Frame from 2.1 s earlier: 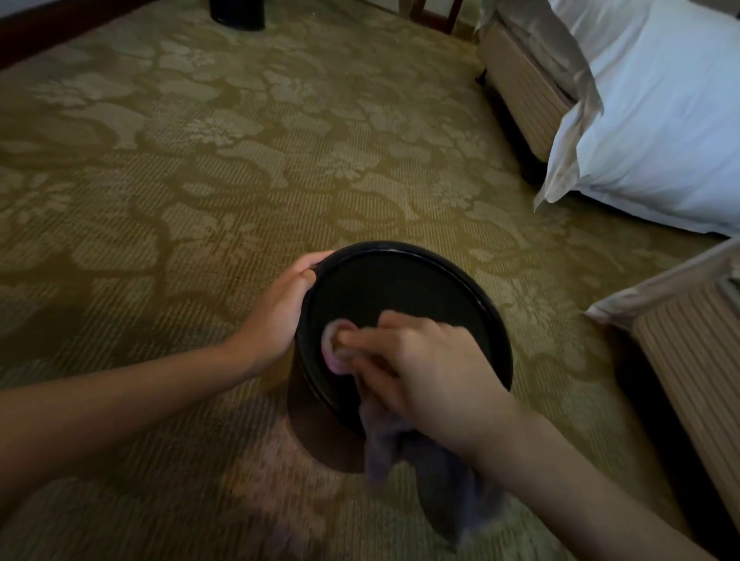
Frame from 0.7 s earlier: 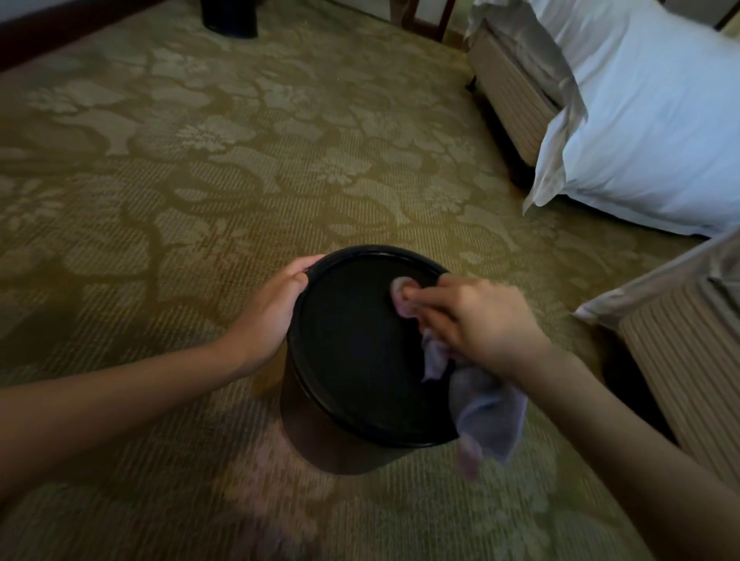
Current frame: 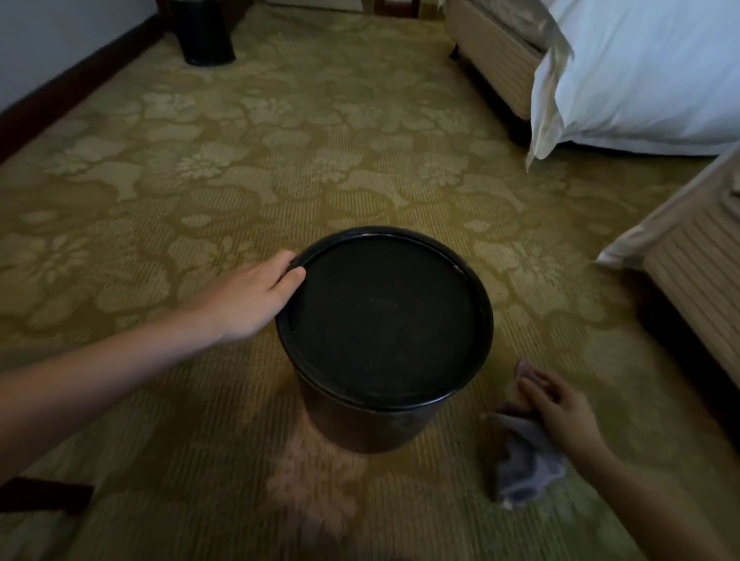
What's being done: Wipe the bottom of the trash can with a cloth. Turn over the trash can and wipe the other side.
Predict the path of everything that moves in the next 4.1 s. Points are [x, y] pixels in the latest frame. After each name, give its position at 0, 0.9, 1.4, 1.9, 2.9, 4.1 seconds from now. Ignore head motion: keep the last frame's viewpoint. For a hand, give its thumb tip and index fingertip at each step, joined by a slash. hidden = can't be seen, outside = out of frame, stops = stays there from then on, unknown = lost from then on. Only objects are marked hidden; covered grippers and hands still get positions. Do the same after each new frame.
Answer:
black trash can with silver rim: [382, 335] [315, 326] [327, 332] [331, 327] [338, 294] [344, 296]
pink-purple cloth: [524, 449] [503, 457] [503, 457] [503, 457] [513, 432] [453, 438]
left hand: [306, 265]/[305, 278] [204, 283]/[223, 281] [205, 317]/[240, 348] [234, 272]/[276, 300] [264, 234]/[278, 253] [258, 231]/[277, 251]
right hand: [520, 381]/[519, 370] [428, 353]/[403, 372] [464, 270]/[409, 288] [420, 274]/[410, 281] [545, 392]/[532, 400] [490, 434]/[497, 403]

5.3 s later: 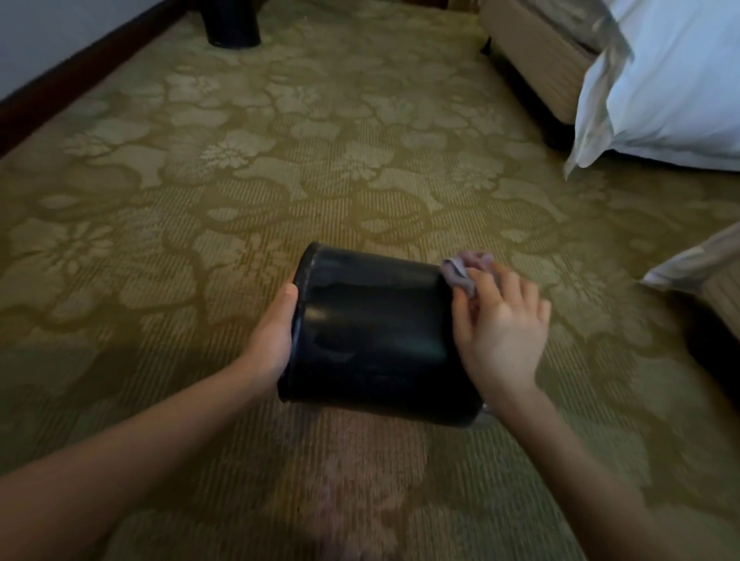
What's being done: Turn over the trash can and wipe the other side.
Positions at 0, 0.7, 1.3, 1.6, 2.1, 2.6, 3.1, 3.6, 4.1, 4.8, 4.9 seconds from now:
black trash can with silver rim: [382, 335] [387, 360] [391, 372] [387, 374] [394, 395] [388, 409] [390, 412] [427, 348] [429, 348] [433, 362] [432, 360]
pink-purple cloth: [466, 272] [476, 291] [481, 296] [437, 291] [470, 304] [341, 297] [512, 325] [532, 292] [475, 286] [395, 304] [418, 300]
left hand: [294, 288]/[329, 297] [279, 337]/[317, 344] [284, 304]/[298, 280] [287, 293]/[292, 264] [279, 339]/[289, 296] [274, 356]/[289, 310] [310, 302]/[332, 326] [329, 341]/[354, 349] [327, 357]/[355, 364] [326, 315]/[333, 341] [328, 318]/[336, 346]
right hand: [449, 287]/[461, 269] [448, 283]/[455, 280] [482, 302]/[481, 294] [426, 294]/[434, 292] [474, 302]/[470, 306] [338, 295]/[343, 290] [513, 302]/[494, 311] [531, 292]/[521, 285] [446, 289]/[433, 271] [347, 294]/[347, 277] [371, 297]/[368, 278]

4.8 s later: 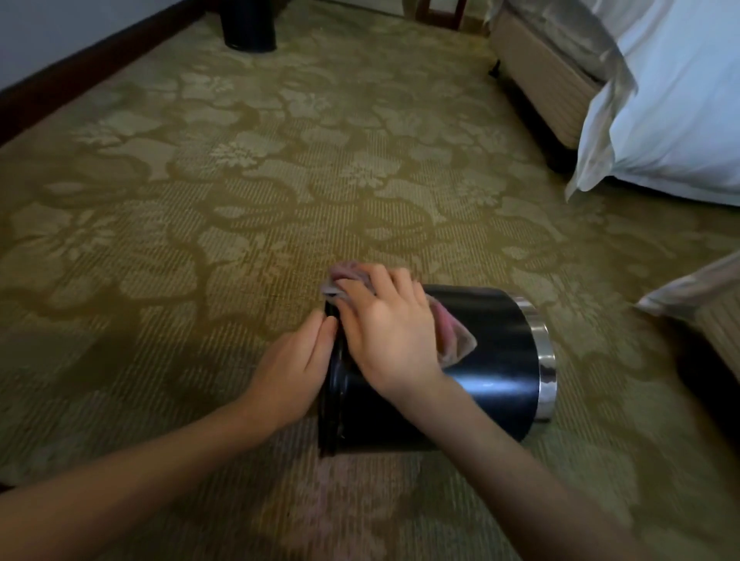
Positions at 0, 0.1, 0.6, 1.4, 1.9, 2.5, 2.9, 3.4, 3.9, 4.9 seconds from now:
black trash can with silver rim: [437, 370] [437, 368] [437, 378] [440, 427] [449, 456] [453, 459] [459, 458] [447, 454] [456, 463] [452, 359]
pink-purple cloth: [405, 310] [427, 308] [443, 318] [492, 331] [529, 348] [492, 396] [418, 421] [528, 372] [596, 369] [638, 345]
left hand: [334, 317]/[338, 344] [337, 319]/[341, 348] [337, 344]/[345, 372] [327, 328]/[351, 369] [325, 363]/[362, 417] [317, 368]/[330, 410] [313, 366]/[339, 412] [341, 352]/[369, 396] [323, 345]/[354, 395] [397, 399]/[379, 361]
right hand: [356, 297]/[356, 281] [380, 302]/[377, 283] [377, 298]/[379, 288] [480, 335]/[469, 331] [529, 359]/[513, 343] [437, 397]/[436, 365] [352, 450]/[346, 400] [478, 376]/[475, 353] [619, 315]/[571, 325] [693, 312]/[649, 298]

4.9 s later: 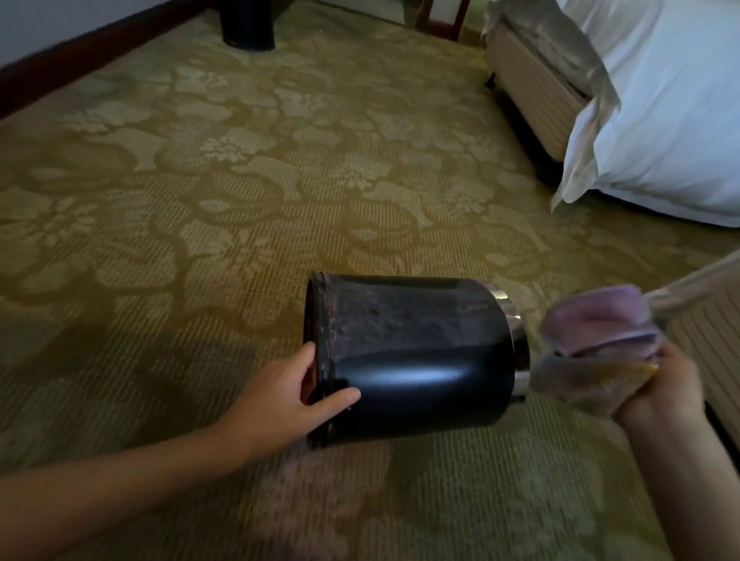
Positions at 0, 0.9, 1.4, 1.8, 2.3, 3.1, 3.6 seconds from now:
black trash can with silver rim: [416, 356] [409, 355] [413, 365] [418, 369] [415, 387] [434, 421] [426, 431]
pink-purple cloth: [595, 349] [491, 296] [450, 302] [386, 335] [478, 321] [391, 383] [516, 371]
left hand: [356, 393]/[346, 357] [336, 390]/[344, 371] [327, 393]/[349, 398] [319, 366]/[341, 386] [335, 434]/[345, 444] [328, 393]/[320, 453] [327, 351]/[332, 430]
right hand: [644, 317]/[609, 304] [484, 305]/[480, 286] [448, 309]/[435, 287] [339, 328]/[332, 305] [424, 303]/[413, 297] [342, 378]/[333, 347] [509, 325]/[498, 316]

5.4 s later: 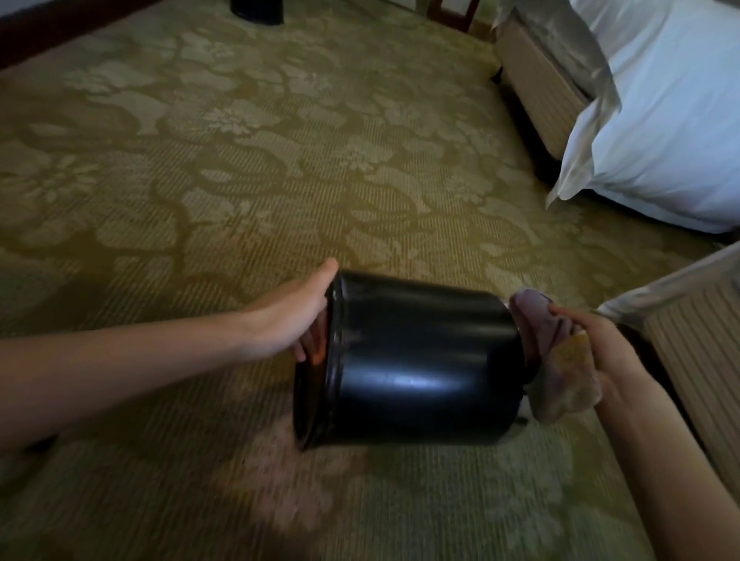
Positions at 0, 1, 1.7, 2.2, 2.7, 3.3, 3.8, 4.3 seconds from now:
black trash can with silver rim: [416, 361] [389, 328] [400, 344] [410, 345] [413, 364] [415, 372] [474, 320] [408, 314]
pink-purple cloth: [555, 356] [462, 261] [376, 277] [316, 339] [374, 382] [532, 350] [484, 342] [366, 358]
left hand: [330, 259]/[336, 336] [309, 311]/[314, 345] [309, 338]/[321, 375] [306, 353]/[308, 385] [315, 334]/[307, 374] [335, 269]/[337, 308] unknown
right hand: [566, 315]/[519, 301] [493, 235]/[480, 236] [410, 217]/[402, 226] [345, 303]/[345, 279] [463, 322]/[448, 313] [556, 311]/[527, 311] [483, 261]/[466, 260] [369, 340]/[354, 315]

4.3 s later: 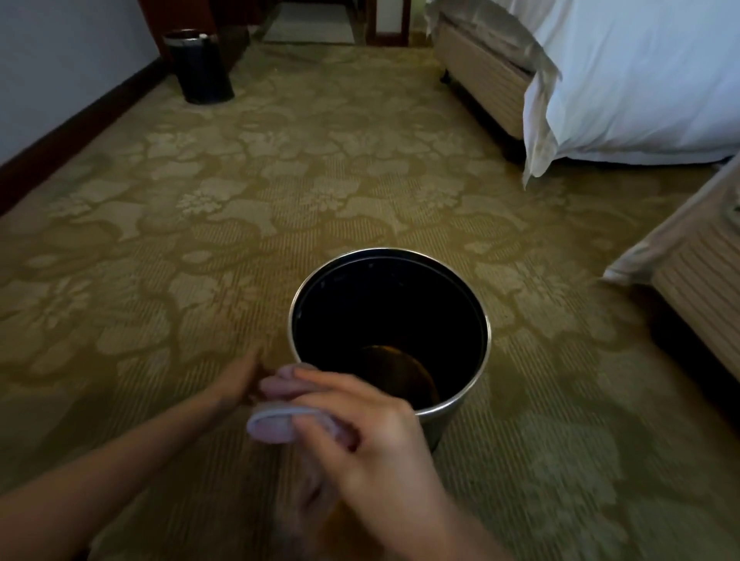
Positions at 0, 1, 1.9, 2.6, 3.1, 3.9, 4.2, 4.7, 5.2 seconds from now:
black trash can with silver rim: [390, 347] [362, 351] [356, 346] [310, 330] [276, 322] stops
pink-purple cloth: [303, 434] [428, 432] [475, 386] [481, 403] [475, 394] [433, 417] [432, 412] [460, 423] [441, 419]
left hand: [264, 329]/[280, 352] [287, 286]/[302, 286] [283, 293]/[292, 294] [224, 286]/[234, 288] [192, 284]/[203, 283] [196, 280]/[204, 283] [195, 281]/[203, 281] stops
right hand: [314, 407]/[296, 385] [444, 353]/[430, 355] [458, 422]/[467, 368] [385, 353]/[365, 356] [457, 436]/[472, 374] [414, 424]/[438, 380] [412, 428]/[422, 401] [500, 413]/[504, 399] [405, 429]/[424, 390]

